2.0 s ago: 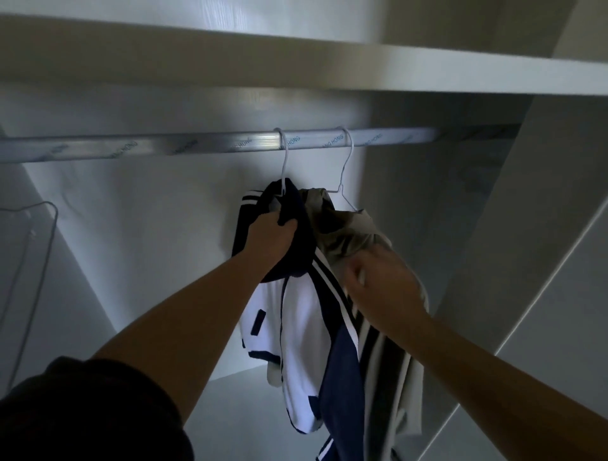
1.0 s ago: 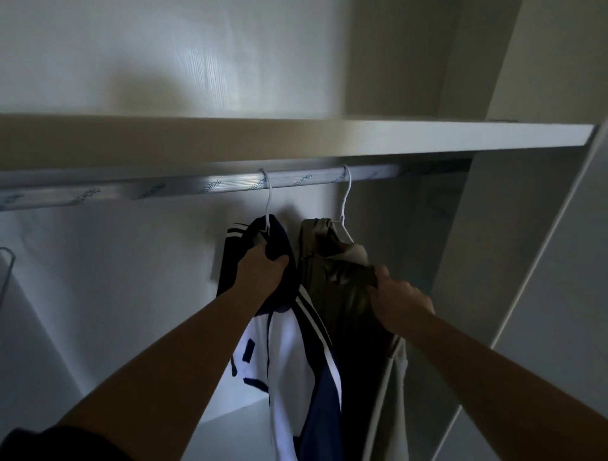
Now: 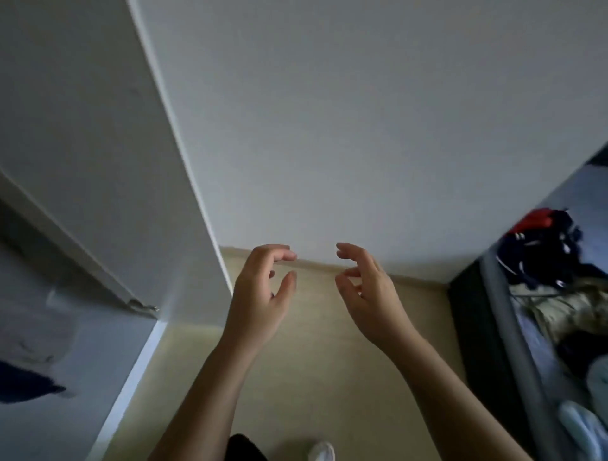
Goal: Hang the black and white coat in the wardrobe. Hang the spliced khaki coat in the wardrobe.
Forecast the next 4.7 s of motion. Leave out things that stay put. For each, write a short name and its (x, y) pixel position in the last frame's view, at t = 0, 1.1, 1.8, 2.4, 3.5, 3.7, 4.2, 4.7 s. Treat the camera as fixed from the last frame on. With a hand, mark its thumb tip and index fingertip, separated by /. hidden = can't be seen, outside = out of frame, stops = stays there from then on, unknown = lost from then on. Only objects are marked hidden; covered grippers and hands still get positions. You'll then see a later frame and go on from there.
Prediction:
khaki coat with black sleeves: (565, 312) (565, 312) (565, 312) (548, 319) outside outside outside outside
left hand: (290, 272)/(294, 256) outside (591, 294)/(591, 296) (589, 299)/(606, 284) outside outside outside outside
right hand: (340, 273)/(335, 244) outside outside (596, 348)/(600, 348) outside outside outside outside

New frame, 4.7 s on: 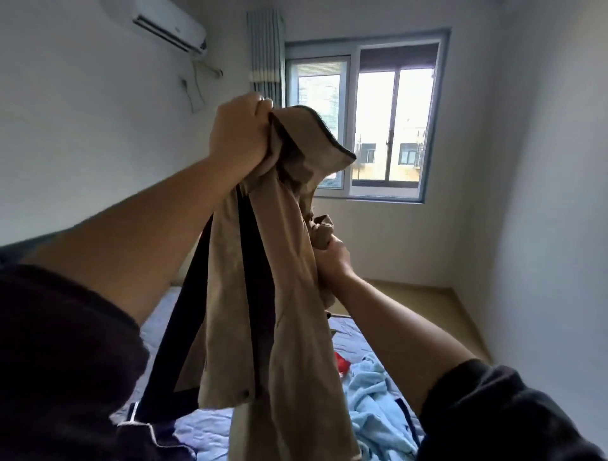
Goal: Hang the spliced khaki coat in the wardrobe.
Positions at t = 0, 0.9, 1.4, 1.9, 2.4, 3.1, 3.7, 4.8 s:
khaki coat with black sleeves: (271, 304) (246, 291) (301, 314) (333, 342) (340, 338) (397, 327) (347, 362) (362, 378)
left hand: (260, 95)/(259, 120) (199, 104)/(208, 117) (267, 135)/(266, 139) (311, 137)/(289, 173) (284, 196)/(265, 184) (363, 143)/(375, 158) (283, 219)/(279, 212) (330, 232)/(326, 245)
right hand: (300, 243)/(307, 245) (303, 228)/(299, 243) (372, 247)/(366, 244) (399, 222)/(393, 224) (404, 161)/(404, 189) (429, 335)/(433, 339) (436, 240)/(426, 244) (471, 296)/(464, 295)

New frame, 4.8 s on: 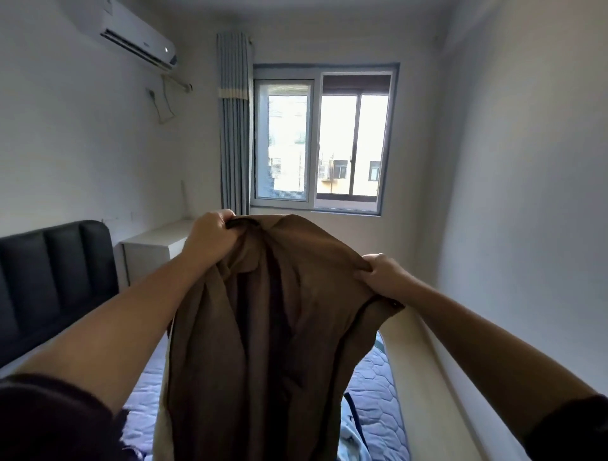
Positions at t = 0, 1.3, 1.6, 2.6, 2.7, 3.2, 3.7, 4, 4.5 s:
khaki coat with black sleeves: (266, 337) (287, 410) (287, 444) outside outside outside outside outside outside
left hand: (244, 224)/(240, 234) (250, 272)/(241, 256) (268, 376)/(266, 363) outside outside outside outside outside outside
right hand: (356, 275)/(352, 275) (331, 288)/(319, 284) (307, 388)/(308, 378) outside outside outside outside outside outside

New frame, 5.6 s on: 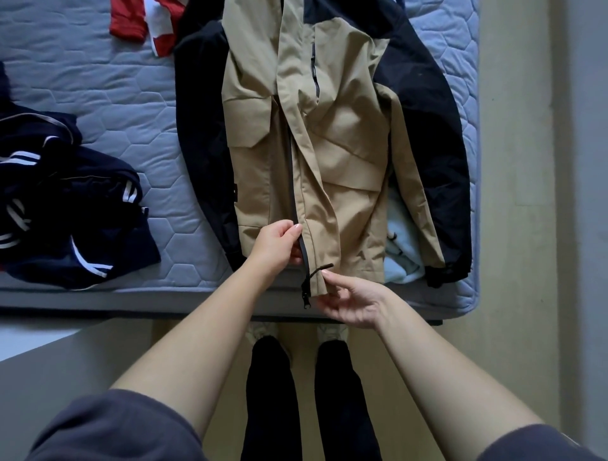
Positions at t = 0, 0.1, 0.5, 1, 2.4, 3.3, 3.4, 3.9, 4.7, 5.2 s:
khaki coat with black sleeves: (313, 124) (313, 124) (306, 126) (304, 132) (310, 130) (294, 148) (293, 148) (289, 150) stops
left hand: (299, 225)/(305, 235) (297, 229)/(301, 238) (299, 276)/(295, 287) (287, 295)/(285, 299) (294, 247)/(290, 252) (284, 248)/(284, 242) (283, 248)/(282, 242) (276, 247)/(277, 242) (279, 248)/(278, 266) (279, 257)/(256, 280)
right hand: (317, 275)/(315, 278) (315, 276)/(315, 275) (310, 273)/(309, 268) (292, 281)/(295, 277) (355, 259)/(357, 254) (298, 262)/(299, 254) (295, 261)/(295, 254) (290, 262)/(292, 254) (290, 255)/(295, 248) (294, 261)/(295, 260)

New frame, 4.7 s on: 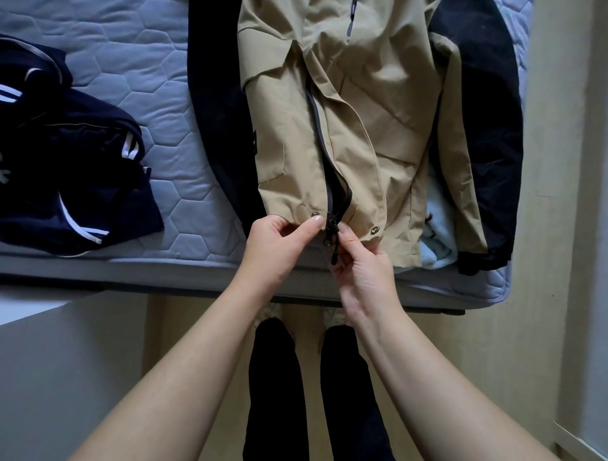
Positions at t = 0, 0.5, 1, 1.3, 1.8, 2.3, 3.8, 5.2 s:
khaki coat with black sleeves: (344, 95) (343, 101) (339, 94) (337, 91) (333, 64) (336, 58) (338, 51) (342, 68)
left hand: (319, 218)/(319, 238) (316, 229)/(289, 254) (298, 243)/(272, 269) (288, 256)/(267, 278) (283, 229)/(249, 249) (317, 208)/(300, 218) (322, 158)/(302, 164) (324, 164)/(307, 171)
right hand: (331, 227)/(340, 219) (332, 235)/(334, 235) (327, 233)/(320, 244) (325, 196)/(319, 201) (324, 177)/(314, 182) (329, 163)/(321, 166) (319, 67)/(350, 53) (362, 44)/(352, 57)

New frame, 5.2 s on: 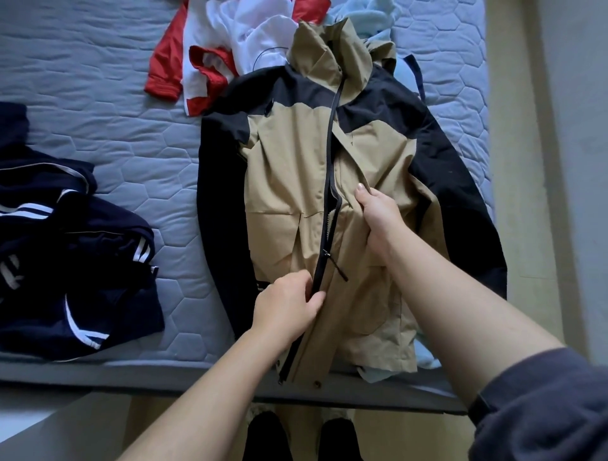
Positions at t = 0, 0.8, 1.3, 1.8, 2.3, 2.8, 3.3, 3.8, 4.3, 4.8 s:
left hand: (323, 285)/(308, 292) (331, 285)/(323, 291) (325, 286)/(311, 296) (315, 297)/(302, 307) (333, 213)/(322, 214) (325, 265)/(315, 270) (335, 276)/(318, 278) (337, 277)/(319, 279) (352, 225)/(337, 222) (349, 228)/(342, 228)
right hand: (353, 186)/(345, 191) (375, 211)/(364, 209) (333, 270)/(341, 271) (362, 187)/(359, 195) (348, 175)/(350, 184) (344, 187)/(344, 187) (357, 162)/(358, 163) (353, 168)/(344, 175) (392, 141)/(381, 152) (358, 137)/(363, 140)

